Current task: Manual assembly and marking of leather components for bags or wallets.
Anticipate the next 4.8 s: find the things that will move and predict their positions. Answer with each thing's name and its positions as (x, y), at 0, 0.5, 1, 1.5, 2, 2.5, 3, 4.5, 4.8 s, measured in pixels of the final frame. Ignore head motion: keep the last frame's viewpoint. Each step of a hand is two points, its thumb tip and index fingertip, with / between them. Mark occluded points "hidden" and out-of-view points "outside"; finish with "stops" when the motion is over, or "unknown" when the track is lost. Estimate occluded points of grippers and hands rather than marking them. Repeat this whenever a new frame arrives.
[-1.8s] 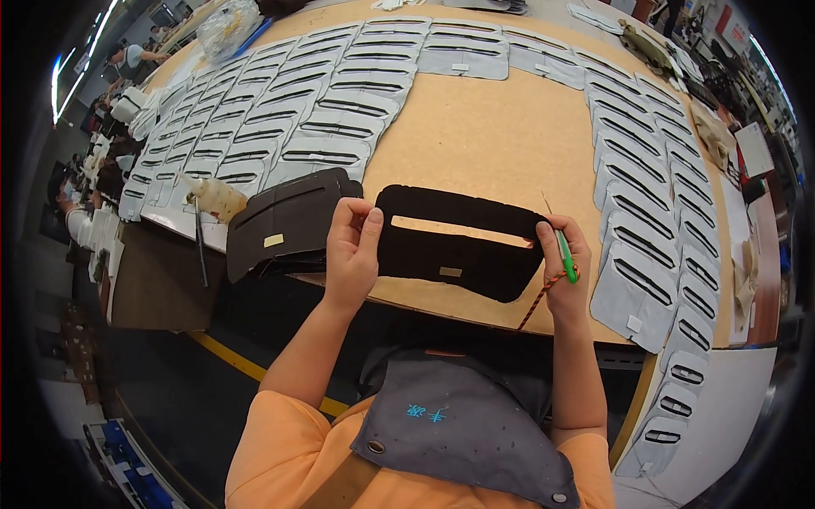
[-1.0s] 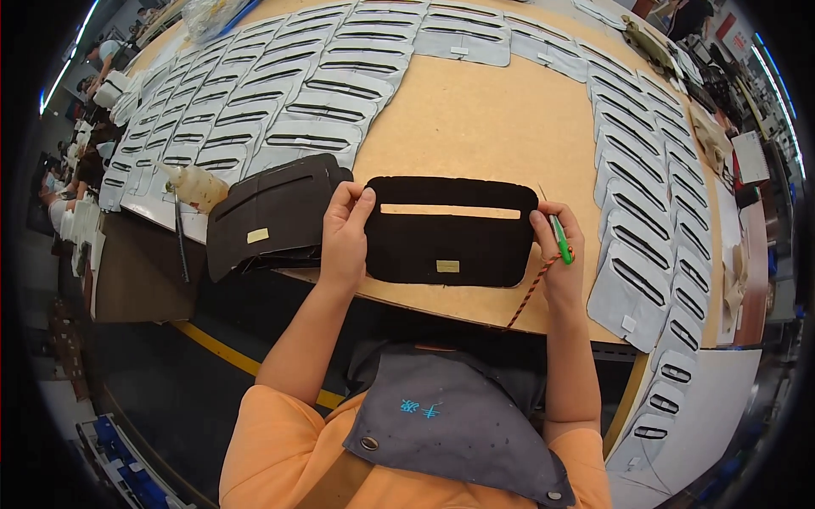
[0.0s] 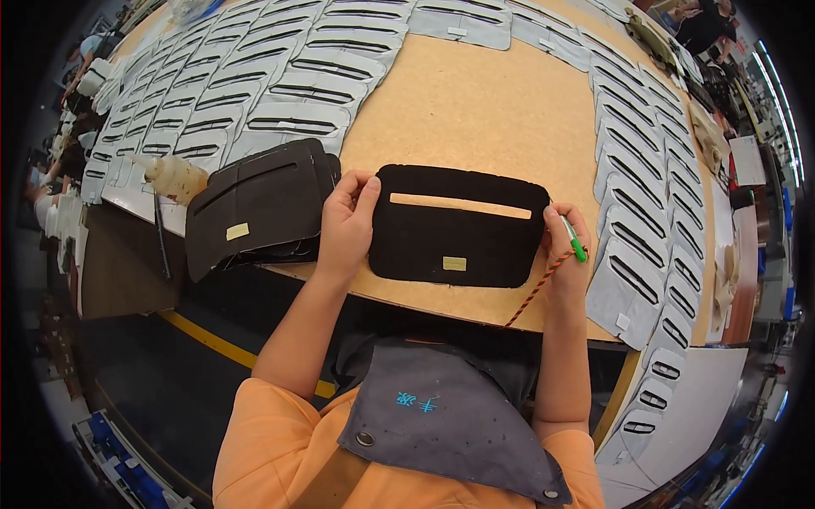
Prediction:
slotted leather panel, black with grey backing: (458, 228) (470, 218) (467, 205) (474, 184) (481, 195) (426, 157) (437, 241) (432, 259) (438, 254)
green-handled awl with braided cord: (572, 237) (579, 228) (588, 230) (591, 208) (593, 216) (607, 222) (592, 302) (506, 326) (541, 313)
left hand: (374, 179)/(382, 185) (387, 174)/(392, 182) (382, 167)/(388, 165) (409, 133)/(413, 128) (417, 138)/(418, 140) (395, 133)/(392, 126) (486, 270)/(499, 252) (490, 286)/(509, 256) (471, 330)/(488, 292)
right hand: (546, 207)/(541, 213) (559, 202)/(557, 205) (572, 200)/(564, 204) (572, 180)/(564, 189) (572, 187)/(565, 193) (594, 195)/(584, 181) (569, 273)/(569, 264) (503, 306)/(508, 292) (527, 291)/(532, 280)

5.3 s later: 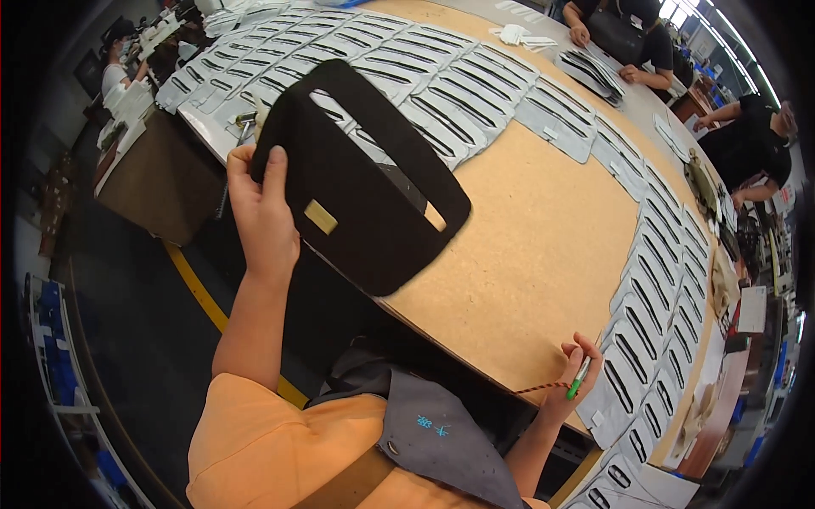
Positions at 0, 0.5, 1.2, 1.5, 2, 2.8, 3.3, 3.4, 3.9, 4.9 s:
slotted leather panel, black with grey backing: (360, 178) (349, 195) stops
green-handled awl with braided cord: (579, 374) (561, 370) (550, 366) (580, 349) (607, 300) (623, 301) (654, 328) (653, 347) (582, 350) (568, 401)
slotted leather panel, black with grey backing: (556, 123) (556, 123) (556, 123) (556, 123) (556, 123) (552, 127) (573, 249) (542, 293) (509, 321) (506, 321)
left hand: (284, 151)/(275, 151) (240, 183)/(226, 161) (396, 229)/(393, 205) (537, 272)/(548, 249) (543, 158)/(547, 150) (550, 152)/(550, 150) (559, 270)/(579, 265) (512, 332)/(534, 327) (505, 356)/(518, 347) (508, 353)/(517, 346)
right hand: (580, 351)/(581, 340) (559, 346)/(558, 338) (551, 345)/(550, 337) (579, 322)/(580, 307) (601, 278)/(607, 264) (620, 279)/(624, 270) (650, 300)/(651, 289) (648, 316)/(645, 305) (559, 340)/(548, 342) (540, 382)/(550, 373)

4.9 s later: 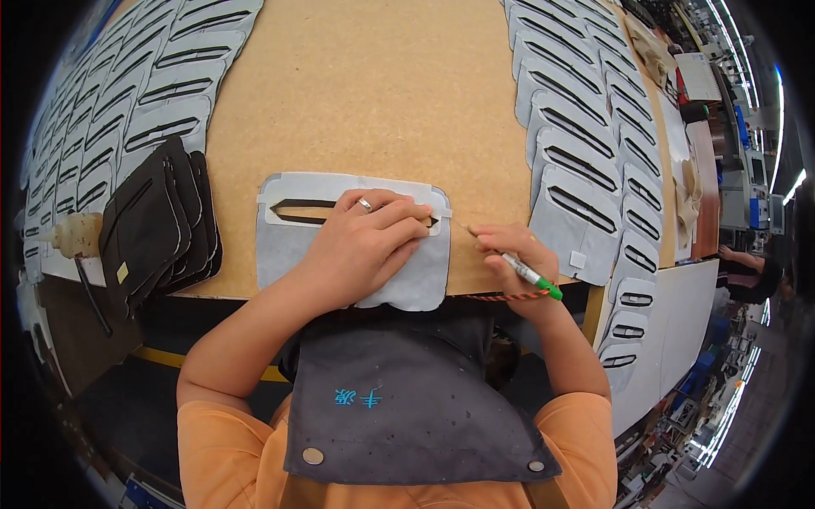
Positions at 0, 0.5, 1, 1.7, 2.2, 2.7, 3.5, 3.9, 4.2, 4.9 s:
green-handled awl with braided cord: (522, 270) (494, 273) (483, 274) (518, 221) (510, 227) (552, 216) (505, 194) (500, 211) (484, 311) (495, 273)
slotted leather panel, black with grey backing: (353, 241) (362, 239) (357, 238) (359, 236) (391, 238) (429, 178) (374, 185) (367, 182) (368, 182) (384, 195)
left hand: (411, 248)/(416, 235) (399, 252)/(420, 236) (403, 251)/(426, 226) (399, 254)/(424, 225) (382, 216)/(397, 172) (329, 183)/(334, 177) (414, 239)/(424, 232) (411, 245)/(421, 239) (410, 242)/(417, 238) (401, 247)/(428, 232)
right hand: (472, 263)/(478, 245) (462, 253)/(462, 246) (451, 247)/(455, 242) (477, 209)/(469, 216) (470, 212)/(468, 218) (529, 193)/(523, 172) (471, 195)/(460, 208) (458, 219)/(460, 222) (453, 279)/(460, 273) (462, 254)/(468, 248)

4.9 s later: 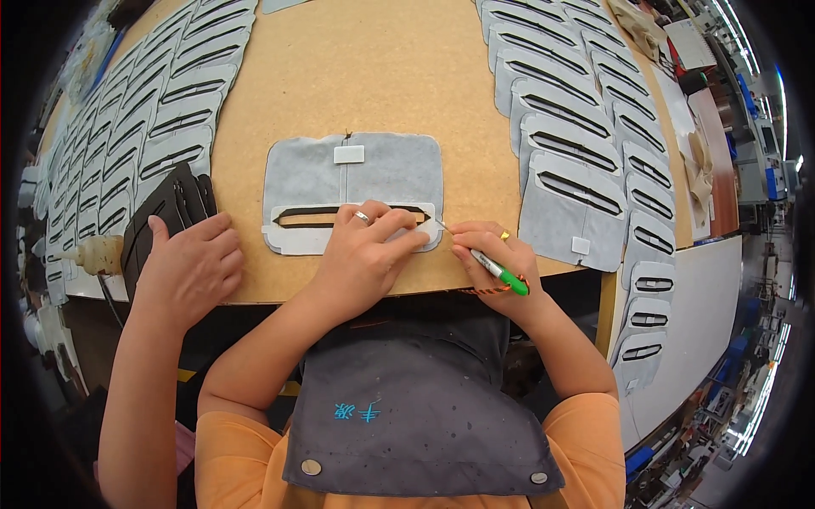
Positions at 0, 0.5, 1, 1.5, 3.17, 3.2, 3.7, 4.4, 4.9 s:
green-handled awl with braided cord: (490, 266) (491, 245) (490, 242) (521, 196) (505, 247) (504, 257) (487, 240) (458, 231) (470, 220)
right hand: (456, 250)/(459, 243) (450, 234)/(452, 224) (449, 232)/(452, 225) (484, 185)/(476, 190) (459, 246)/(458, 238) (462, 255)/(460, 245) (451, 230)/(449, 208) (437, 221)/(441, 215) (439, 215)/(443, 205)

